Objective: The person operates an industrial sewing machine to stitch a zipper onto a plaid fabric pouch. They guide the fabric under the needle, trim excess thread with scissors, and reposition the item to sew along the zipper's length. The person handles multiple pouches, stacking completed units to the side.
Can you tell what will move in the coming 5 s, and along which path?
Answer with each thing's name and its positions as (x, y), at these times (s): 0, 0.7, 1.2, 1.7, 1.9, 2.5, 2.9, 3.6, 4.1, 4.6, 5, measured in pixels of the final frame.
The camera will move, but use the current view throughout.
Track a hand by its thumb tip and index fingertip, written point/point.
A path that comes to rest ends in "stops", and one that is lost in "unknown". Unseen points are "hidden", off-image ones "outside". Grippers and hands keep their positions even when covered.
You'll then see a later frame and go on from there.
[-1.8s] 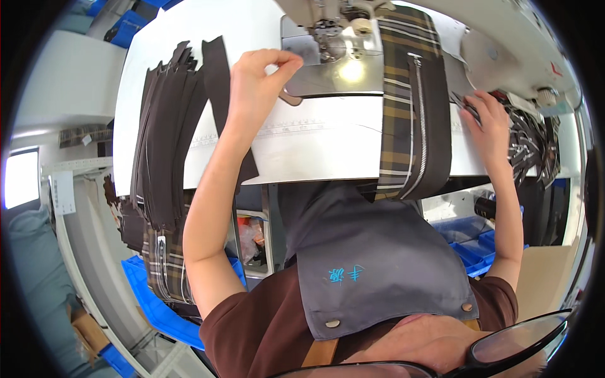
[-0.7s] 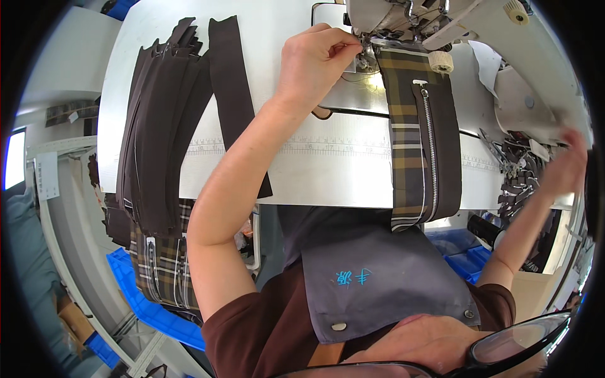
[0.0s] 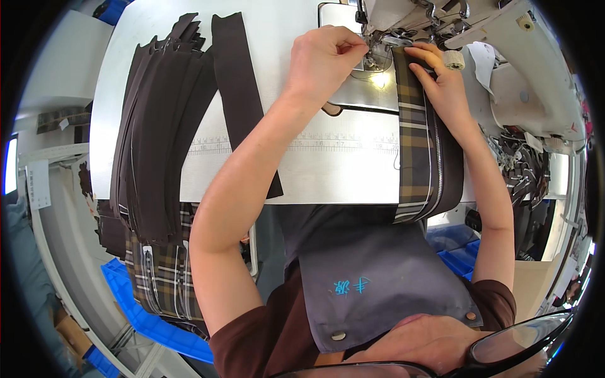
dark sewing thread: (369, 48) (370, 47) (373, 45) (374, 44) (374, 44) (374, 49) (374, 48) (374, 49) (374, 50) (402, 163) (374, 68)
left hand: (363, 49)/(359, 46) (365, 50)/(363, 44) (368, 48)/(366, 46) (368, 46)/(364, 40) (369, 47)/(364, 43) (365, 50)/(363, 42) (365, 49)/(364, 43) (364, 50)/(364, 44) (362, 49)/(361, 44) (382, 171)/(382, 163) (364, 73)/(358, 62)
right hand: (413, 64)/(412, 49) (402, 56)/(397, 53) (400, 58)/(395, 53) (394, 58)/(389, 54) (388, 57)/(382, 56) (380, 51)/(378, 59) (384, 52)/(380, 57) (379, 52)/(376, 57) (387, 57)/(384, 59) (421, 162)/(419, 160) (390, 59)/(377, 55)

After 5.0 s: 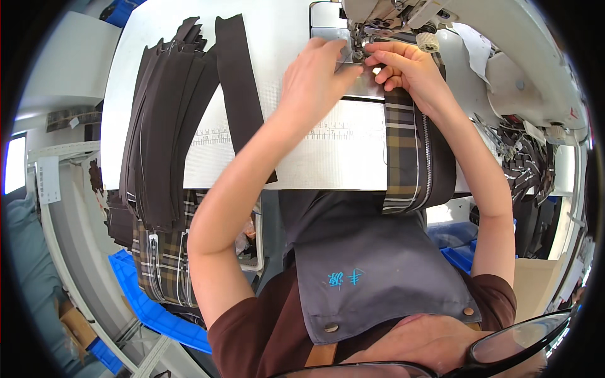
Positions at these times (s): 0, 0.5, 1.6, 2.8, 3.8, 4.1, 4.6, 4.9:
plaid fabric panel with zipper: (418, 123) (418, 123) (418, 123) (418, 123) (447, 125) (444, 126) stops
metal thread snips: (487, 133) (487, 133) (483, 124) (448, 158) hidden hidden hidden hidden
dark sewing thread: (365, 61) (379, 104) (373, 195) (447, 177) (353, 111) (360, 114) stops
left hand: (354, 66)/(349, 56) (379, 94)/(384, 87) (365, 198)/(370, 195) (437, 177)/(442, 177) (353, 56)/(352, 54) (355, 47)/(350, 47) stops
right hand: (379, 51)/(368, 49) (390, 104)/(382, 106) (489, 130)/(492, 117) (454, 168)/(455, 161) (435, 95)/(433, 75) (403, 56)/(401, 55) (412, 58)/(411, 64) (413, 59)/(412, 64)

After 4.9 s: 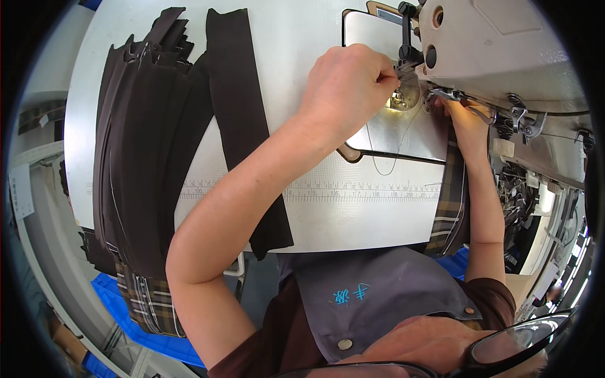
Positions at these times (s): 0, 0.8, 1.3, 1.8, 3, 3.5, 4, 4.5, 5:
metal thread snips: hidden hidden hidden hidden (497, 183) (497, 183) (497, 183) (497, 183) (463, 187)
dark sewing thread: (385, 163) (386, 164) (386, 164) (385, 162) (414, 176) (404, 168) (404, 176) (404, 174) (404, 180)
left hand: (389, 83)/(384, 78) (389, 82)/(386, 78) (389, 80)/(389, 82) (391, 82)/(387, 77) (390, 222)/(412, 211) (386, 217)/(406, 209) (387, 216)/(406, 211) stops
right hand: (439, 94)/(435, 100) (440, 95)/(437, 96) (422, 91)/(417, 82) (416, 87)/(410, 76) (577, 173)/(578, 168) unknown

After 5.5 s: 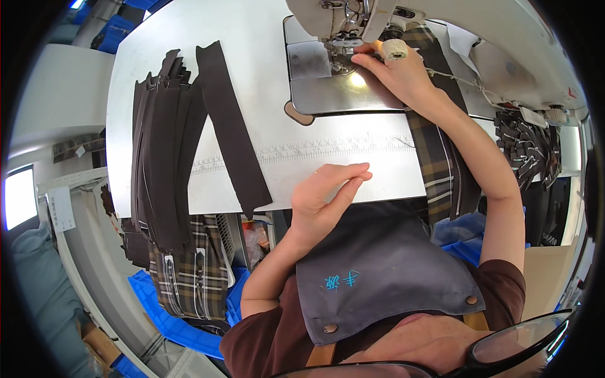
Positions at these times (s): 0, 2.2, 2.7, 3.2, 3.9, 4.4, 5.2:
plaid fabric panel with zipper: (442, 128) (442, 128) (442, 128) (442, 128) (391, 134) (391, 130) (392, 128)
dark sewing thread: (359, 137) (334, 67) (326, 81) (244, 85) hidden hidden hidden
left hand: (356, 180)/(363, 165) (331, 63)/(330, 66) (317, 86)/(317, 90) (241, 80)/(241, 74) (370, 210)/(390, 167) (373, 220)/(393, 178) (367, 217)/(392, 183)

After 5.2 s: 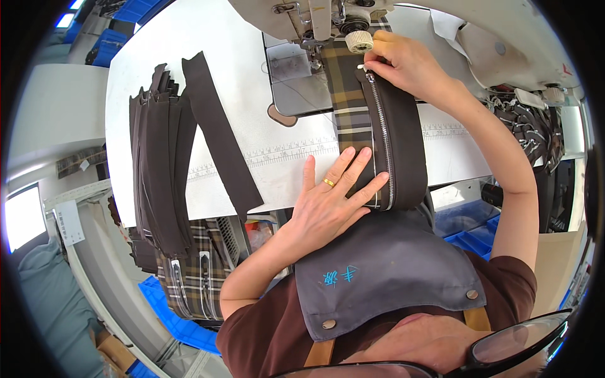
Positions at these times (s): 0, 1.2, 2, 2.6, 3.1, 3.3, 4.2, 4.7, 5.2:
plaid fabric panel with zipper: (378, 121) (379, 118) (382, 119) (376, 124) (376, 123) (378, 123) (357, 123) (365, 122) (378, 119)
left hand: (362, 213)/(383, 177) (362, 211)/(383, 176) (354, 98)/(361, 70) (277, 74)/(262, 54) (301, 54)/(301, 53) (297, 37)/(295, 36) (305, 17)/(299, 1) (328, 15)/outside (297, 41)/(298, 26)
right hand: (372, 63)/(378, 58) (395, 50)/(386, 41) (399, 109)/(386, 102) (390, 116)/(372, 104) (389, 117)/(371, 103) (389, 116)/(370, 103) (374, 114)/(352, 99) (380, 111)/(376, 104) (394, 89)/(373, 76)

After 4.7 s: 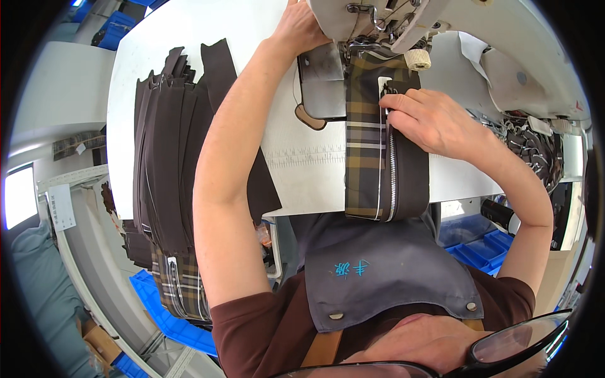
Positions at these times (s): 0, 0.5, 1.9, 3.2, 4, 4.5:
dark sewing thread: (294, 87) (294, 87) (324, 79) (327, 54) (337, 54) (337, 49)
left hand: (361, 20)/(357, 3) (325, 42)/(328, 26) (314, 79)/(308, 82) (341, 32)/(339, 19) (342, 60)/(333, 35) (333, 50)/(326, 32)
right hand: (404, 123)/(401, 117) (418, 103)/(401, 88) (397, 95)/(377, 70) (400, 95)/(380, 72) (398, 95)/(376, 71) (381, 102)/(361, 81)

